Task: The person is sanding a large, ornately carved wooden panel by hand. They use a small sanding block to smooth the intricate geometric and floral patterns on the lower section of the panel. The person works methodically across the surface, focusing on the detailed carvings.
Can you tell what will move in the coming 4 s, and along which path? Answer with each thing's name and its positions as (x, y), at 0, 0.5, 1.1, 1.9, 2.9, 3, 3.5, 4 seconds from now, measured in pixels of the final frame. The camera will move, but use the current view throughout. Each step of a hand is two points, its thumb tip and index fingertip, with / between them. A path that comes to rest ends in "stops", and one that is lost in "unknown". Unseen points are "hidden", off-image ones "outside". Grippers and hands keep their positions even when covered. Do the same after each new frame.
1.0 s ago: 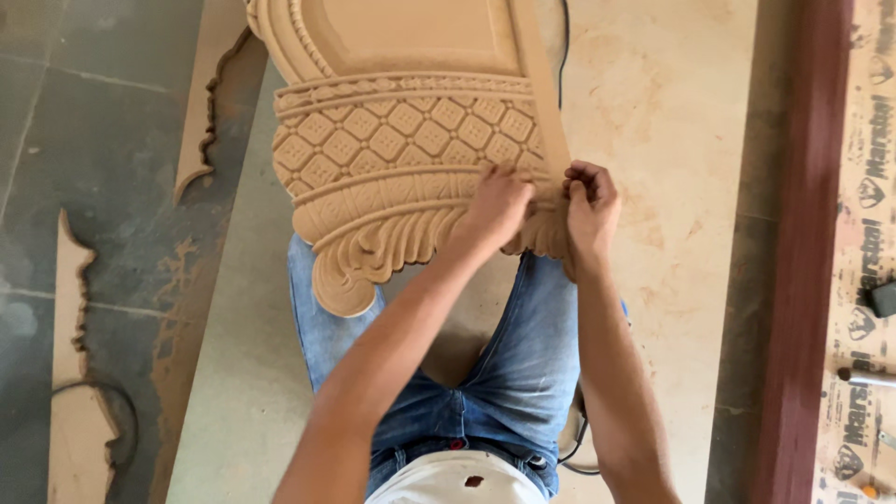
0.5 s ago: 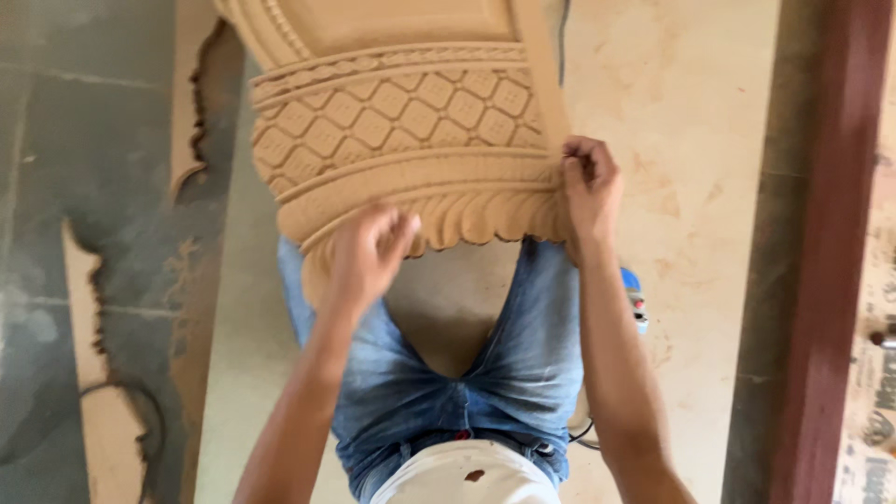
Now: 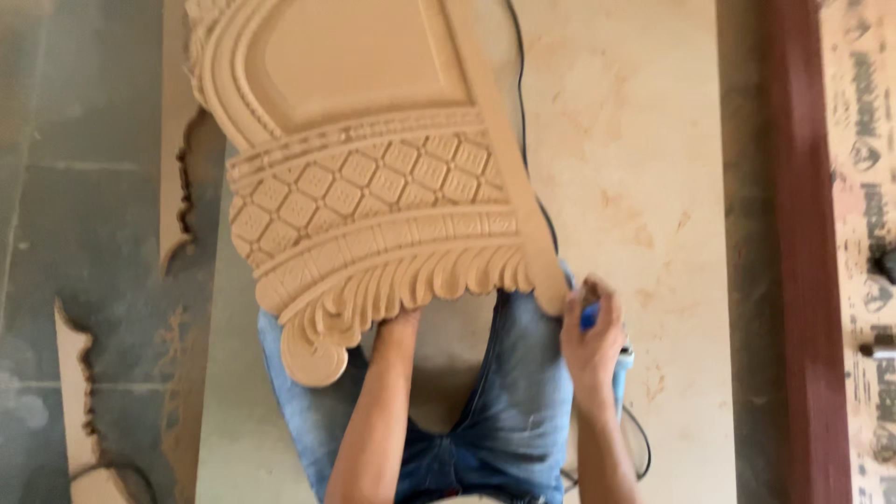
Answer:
carved wooden panel: (367, 171) (389, 118) (382, 31) (396, 62) (401, 87) (410, 90) (434, 54) (434, 54)
blue angle grinder: (613, 350) (613, 350) (626, 313) (614, 329) (873, 334) (824, 330) (789, 317) (829, 332)
left hand: (393, 249)/(406, 239) (393, 173)/(408, 159) (435, 113)/(448, 101) (458, 126)/(473, 113) (483, 169)/(497, 159) (487, 173)/(502, 162) (577, 224)/(600, 217) (713, 386)/(679, 339)
right hand: (576, 296)/(586, 285) (602, 255)/(594, 285) (589, 341)/(646, 339) (586, 348)/(633, 346) (826, 374)/(879, 361) (785, 349)/(836, 340) (827, 354)/(778, 306) (859, 376)/(783, 315)

